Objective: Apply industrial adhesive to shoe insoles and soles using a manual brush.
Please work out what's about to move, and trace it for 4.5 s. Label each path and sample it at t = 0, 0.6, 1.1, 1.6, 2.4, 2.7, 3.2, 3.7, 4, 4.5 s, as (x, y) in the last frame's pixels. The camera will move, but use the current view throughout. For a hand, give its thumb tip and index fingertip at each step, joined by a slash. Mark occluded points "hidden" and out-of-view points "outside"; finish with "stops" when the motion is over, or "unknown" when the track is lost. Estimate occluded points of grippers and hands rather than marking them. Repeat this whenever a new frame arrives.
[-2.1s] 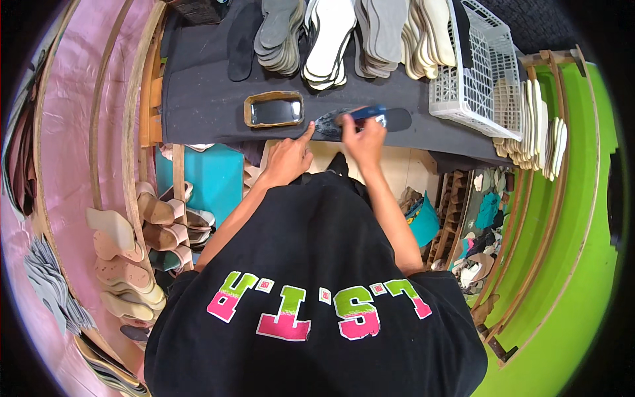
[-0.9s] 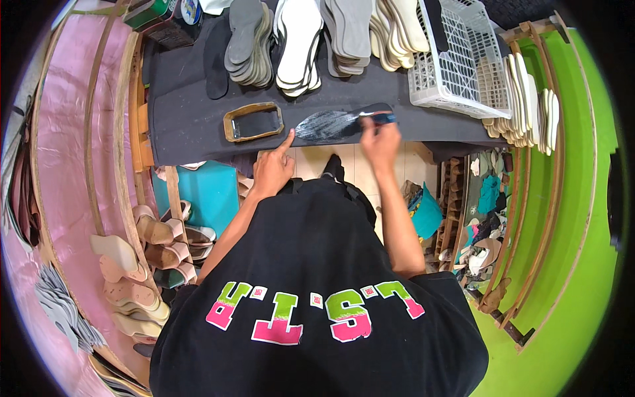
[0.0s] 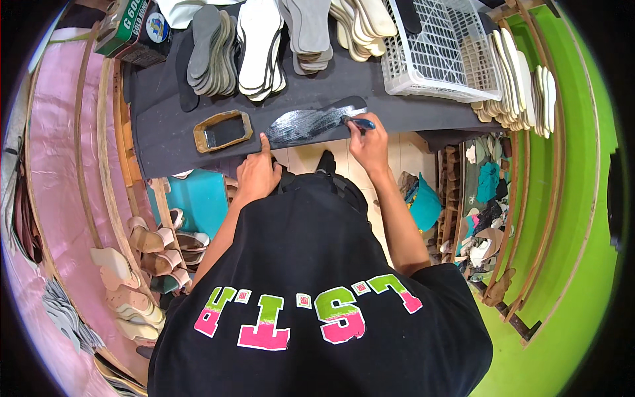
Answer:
blue-handled glue brush: (359, 122) (377, 100) (382, 97) (382, 90) (362, 95) (340, 110) (353, 125) (362, 118) (330, 121) (315, 122)
right hand: (357, 119)/(359, 118) (368, 101)/(373, 100) (367, 102)/(371, 101) (365, 94)/(371, 96) (347, 97)/(352, 99) (330, 113)/(337, 113) (343, 125)/(346, 123) (350, 119)/(354, 117) (324, 121)/(329, 118) (319, 124)/(318, 116)

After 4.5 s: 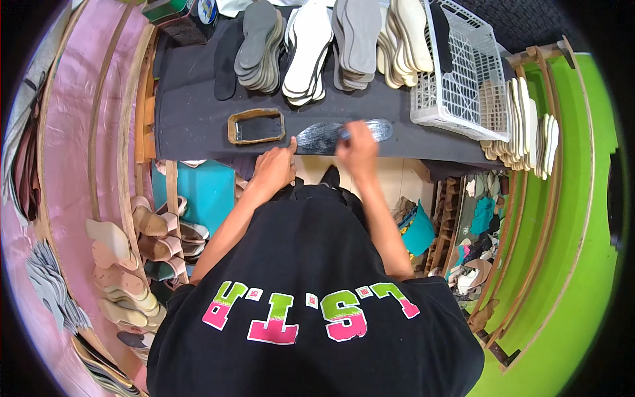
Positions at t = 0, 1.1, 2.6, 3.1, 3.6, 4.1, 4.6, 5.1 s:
blue-handled glue brush: (343, 135) (322, 149) (355, 143) (384, 131) (389, 130) (394, 129) (299, 110) (276, 115)
left hand: (290, 167)/(291, 139) (287, 163)/(283, 139) (284, 173)/(294, 137) (285, 173)/(286, 139) (285, 167)/(280, 137) (290, 170)/(287, 139) (260, 155)/(237, 128) (249, 148)/(232, 120)
right hand: (346, 138)/(347, 130) (329, 146)/(332, 138) (358, 139)/(361, 135) (372, 131)/(376, 127) (375, 135)/(378, 127) (380, 128)/(383, 125) (288, 114)/(293, 110) (279, 120)/(292, 100)

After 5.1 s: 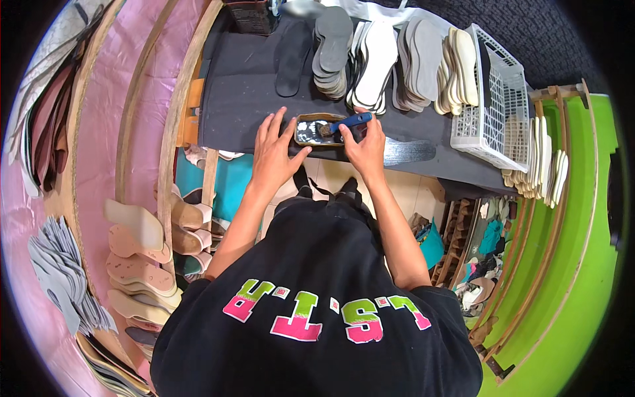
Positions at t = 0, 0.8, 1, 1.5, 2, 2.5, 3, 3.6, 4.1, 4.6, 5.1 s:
black insole: (393, 152) (389, 151) (390, 149) (420, 155) (485, 125) (476, 77) (470, 72) (483, 72) stops
left hand: (306, 149)/(293, 119) (365, 170)/(352, 135) (364, 167)/(351, 134) (388, 177)/(376, 141) (457, 112)/(478, 81) (473, 41)/(482, 38) (466, 42)/(475, 40) (461, 77)/(467, 69) (393, 161)/(394, 137) (385, 149)/(387, 141) (263, 88)/(266, 86)
right hand: (342, 127)/(356, 110) (420, 163)/(419, 136) (419, 161)/(418, 133) (449, 155)/(453, 130) (503, 161)/(502, 144) (483, 117)/(478, 102) (474, 109)/(474, 95) (478, 119)/(480, 104) (408, 163)/(409, 143) (409, 149)/(413, 126) (290, 103)/(293, 76)

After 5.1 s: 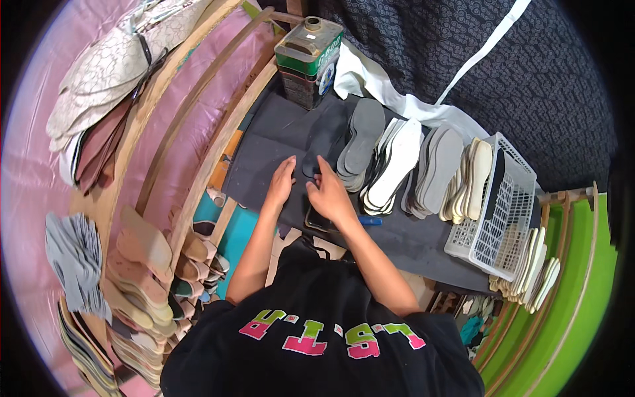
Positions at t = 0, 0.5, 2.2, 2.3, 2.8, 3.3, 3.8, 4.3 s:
blue-handled glue brush: (365, 220) (365, 220) (365, 220) (365, 220) (365, 220) (347, 219) (345, 221) (368, 230)
black insole: (325, 137) (326, 143) (376, 237) (377, 235) (390, 239) stops
left hand: (292, 160)/(295, 156) (299, 156)/(305, 159) (349, 236)/(350, 234) (348, 235)/(348, 232) (323, 221)/(318, 202) (316, 227)/(320, 194) stops
right hand: (311, 184)/(320, 159) (304, 179)/(323, 163) (411, 258)/(417, 241) (408, 257)/(415, 240) (368, 230)/(373, 217) (341, 220)/(345, 213) (341, 222)/(343, 215) (359, 228)/(358, 222)

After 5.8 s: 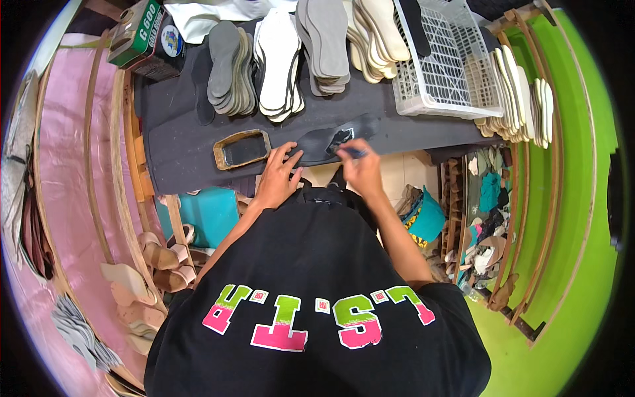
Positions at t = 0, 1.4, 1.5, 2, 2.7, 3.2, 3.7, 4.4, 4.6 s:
blue-handled glue brush: (348, 151) (392, 122) (388, 120) (390, 109) (365, 117) (387, 114) (371, 132) (378, 140) (345, 158)
black insole: (332, 140) (339, 139) (338, 139) (340, 139) (337, 142) (340, 139) (339, 141) (346, 134) (346, 134)
left hand: (299, 171)/(301, 153) (306, 162)/(311, 148) (306, 163)/(310, 149) (306, 163)/(312, 149) (307, 163)/(313, 149) (309, 163)/(314, 150) (308, 164)/(312, 147) (312, 164)/(314, 145) (306, 167)/(311, 152)
right hand: (344, 150)/(345, 146) (378, 123)/(382, 123) (377, 122)/(380, 121) (375, 112)/(379, 114) (359, 117)/(363, 116) (372, 115)/(375, 117) (362, 131)/(365, 129) (363, 141)/(366, 141) (342, 152)/(345, 151)

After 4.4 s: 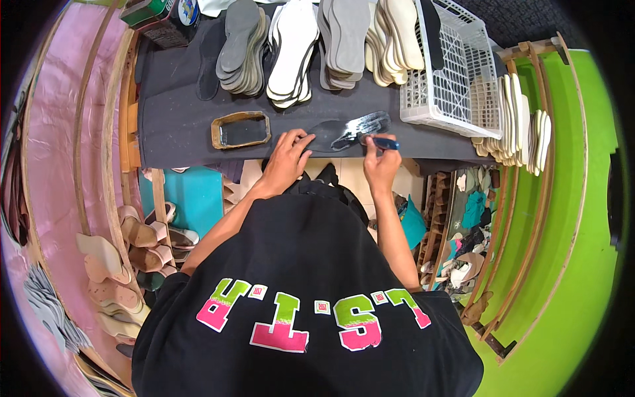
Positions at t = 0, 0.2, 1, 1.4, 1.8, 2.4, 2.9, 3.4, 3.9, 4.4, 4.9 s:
blue-handled glue brush: (380, 142) (346, 155) (333, 146) (324, 148) (325, 138) (349, 110) (336, 129) (326, 140) (344, 133) (351, 119) (387, 124)
left hand: (309, 156)/(314, 138) (301, 158)/(309, 144) (297, 164)/(306, 138) (297, 170)/(300, 129) (297, 164)/(297, 130) (302, 148)/(299, 143) stops
right hand: (363, 141)/(366, 142) (341, 149)/(345, 148) (323, 144)/(327, 145) (314, 145)/(317, 146) (310, 142)/(314, 142) (333, 113)/(338, 115) (334, 131)/(334, 126) (330, 140)/(332, 133) (337, 134)/(342, 133) (334, 124)/(340, 123) (381, 119)/(385, 119)

